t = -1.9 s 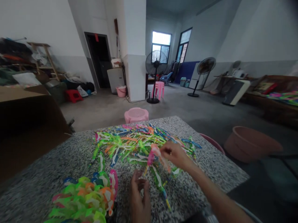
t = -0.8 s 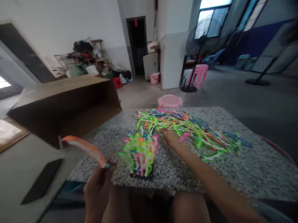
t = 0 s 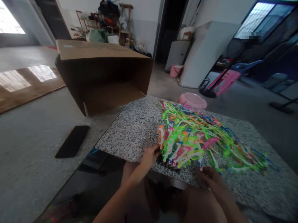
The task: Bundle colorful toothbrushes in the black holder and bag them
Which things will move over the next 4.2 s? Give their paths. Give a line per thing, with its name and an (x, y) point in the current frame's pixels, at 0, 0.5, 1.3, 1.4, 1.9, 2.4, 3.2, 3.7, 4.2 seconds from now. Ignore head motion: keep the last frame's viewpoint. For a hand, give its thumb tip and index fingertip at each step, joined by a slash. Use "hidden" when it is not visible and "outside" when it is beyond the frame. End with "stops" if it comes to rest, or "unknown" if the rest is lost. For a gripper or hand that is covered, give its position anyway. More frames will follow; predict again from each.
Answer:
blue toothbrush: (201, 157) (220, 159) (193, 150) (190, 147) hidden hidden hidden hidden hidden
green toothbrush: (214, 159) (214, 159) (214, 159) (214, 159) (214, 159) (218, 172) (230, 167) stops
pink toothbrush: (210, 144) (210, 144) (210, 144) (210, 144) (210, 144) (210, 144) (208, 153) (141, 155) (153, 138)
left hand: (160, 154)/(164, 151) (158, 154)/(161, 154) (158, 155)/(159, 156) (157, 155)/(159, 156) (159, 149)/(158, 145) (206, 171)/(208, 168) (212, 172)/(211, 171) (158, 171)/(156, 166) (161, 152)/(160, 152)
right hand: (197, 170)/(199, 171) (196, 164)/(196, 166) (181, 161)/(180, 157) (181, 161)/(180, 158) (199, 164)/(202, 159) (223, 185)/(219, 186) (236, 172)/(238, 172) (239, 173)/(239, 173) (237, 174)/(238, 174)

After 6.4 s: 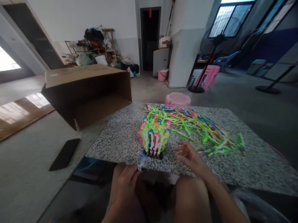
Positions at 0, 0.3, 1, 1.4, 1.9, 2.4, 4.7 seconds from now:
blue toothbrush: (142, 161) (137, 143) (144, 139) stops
orange toothbrush: hidden hidden hidden hidden (186, 143) (176, 144) hidden
left hand: (140, 170)/(143, 167) (143, 153)/(144, 152) (144, 155)/(145, 151) (144, 155)/(145, 151) (145, 153)/(144, 150) (145, 153)/(144, 149) (144, 153)/(142, 153)
right hand: (174, 159)/(175, 147) (170, 152)/(172, 151) (171, 150)/(171, 147) (178, 116)/(176, 113) (179, 131)/(184, 131) (182, 154)/(186, 157) (229, 121)/(225, 122)

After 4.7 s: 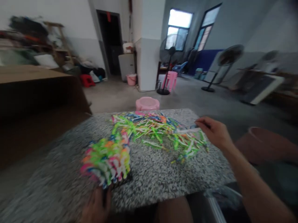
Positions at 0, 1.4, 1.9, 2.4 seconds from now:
black holder filled with toothbrushes: (109, 165) (114, 163) (119, 169) (125, 176)
blue toothbrush: (187, 130) (132, 161) hidden hidden
left hand: (107, 193)/(105, 192) (115, 188)/(111, 170) unknown
right hand: (192, 127)/(190, 127) (129, 176)/(131, 175) (207, 220)/(220, 212) outside

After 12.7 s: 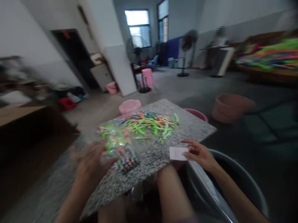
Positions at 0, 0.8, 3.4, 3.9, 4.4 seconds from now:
clear plastic bag: (120, 149) (108, 159) hidden hidden hidden
white paper label: (178, 154) (114, 169) hidden hidden hidden
black perforated holder: hidden hidden hidden (192, 153) (131, 174)
left hand: (111, 157)/(110, 151) (102, 160)/(85, 145) unknown
right hand: (183, 150)/(181, 143) (114, 144)/(110, 139) (216, 166)/(225, 161) (196, 164)/(194, 156) (143, 143)/(143, 140)

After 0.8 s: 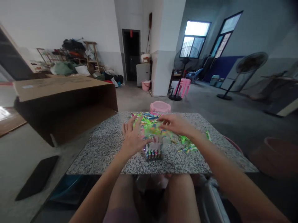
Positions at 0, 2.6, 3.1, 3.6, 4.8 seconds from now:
black perforated holder: hidden hidden (218, 177) (152, 160) (152, 160)
green toothbrush: hidden (139, 131) (139, 131) (139, 131) (150, 140)
green toothbrush: hidden (164, 136) (164, 136) (164, 136) (157, 142)
right hand: (159, 129)/(157, 124) (239, 208)/(254, 210) (219, 189)/(220, 181) (169, 142)/(169, 140) (155, 152)/(155, 151)

